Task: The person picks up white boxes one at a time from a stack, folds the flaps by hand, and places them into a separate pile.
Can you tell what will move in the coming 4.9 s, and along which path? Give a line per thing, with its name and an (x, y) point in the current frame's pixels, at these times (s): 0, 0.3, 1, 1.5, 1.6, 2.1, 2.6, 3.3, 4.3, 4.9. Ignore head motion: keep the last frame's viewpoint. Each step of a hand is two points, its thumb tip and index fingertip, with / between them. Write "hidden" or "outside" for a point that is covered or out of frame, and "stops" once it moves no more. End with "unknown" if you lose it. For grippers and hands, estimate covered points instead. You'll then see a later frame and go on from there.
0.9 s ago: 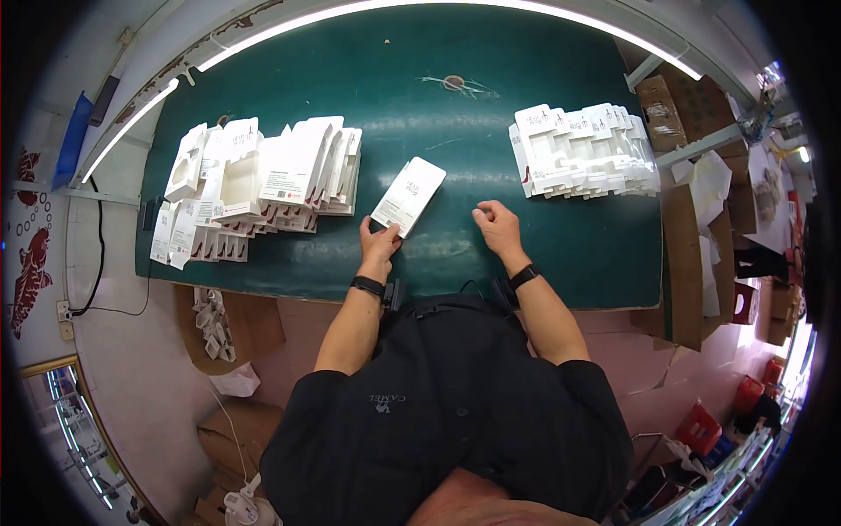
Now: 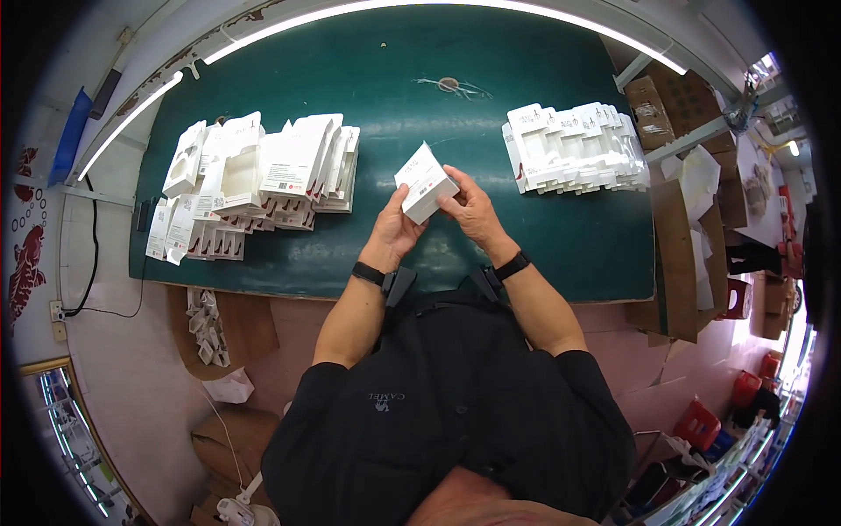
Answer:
white printed cardboard box: (426, 183) (426, 180) (416, 176) (414, 176) (414, 174) (408, 172) (407, 174) (414, 184) (430, 181) (523, 152)
left hand: (403, 186)/(419, 185) (401, 183)/(419, 179) (397, 186)/(413, 181) (401, 189)/(415, 189) (403, 187)/(417, 187) (396, 188)/(412, 183) (396, 191)/(408, 183) (389, 187)/(394, 173) (418, 206)/(416, 197) (384, 225)/(388, 224)
right hand: (438, 201)/(443, 174) (437, 199)/(445, 164) (449, 191)/(455, 164) (457, 181)/(462, 165) (446, 189)/(451, 168) (425, 210)/(427, 184) (433, 218)/(426, 202) (453, 206)/(445, 200) (470, 203)/(473, 181) (536, 176)/(546, 163)

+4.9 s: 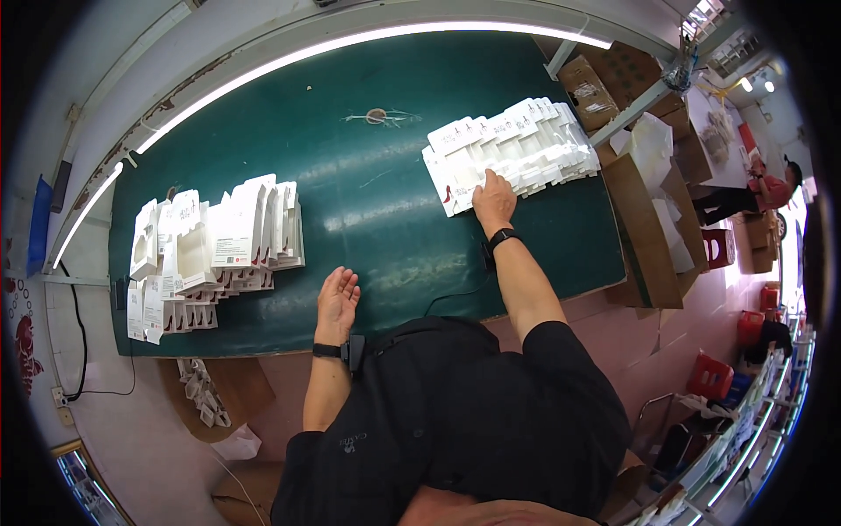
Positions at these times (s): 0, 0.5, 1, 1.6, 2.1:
left hand: (337, 272)/(341, 269) (337, 275)/(343, 273) (331, 277)/(335, 275) (254, 270)/(255, 274) (243, 255)/(242, 263)
right hand: (479, 189)/(486, 173) (441, 214)/(437, 198) (449, 209)/(451, 191) (434, 227)/(431, 212) (428, 242)/(425, 230)

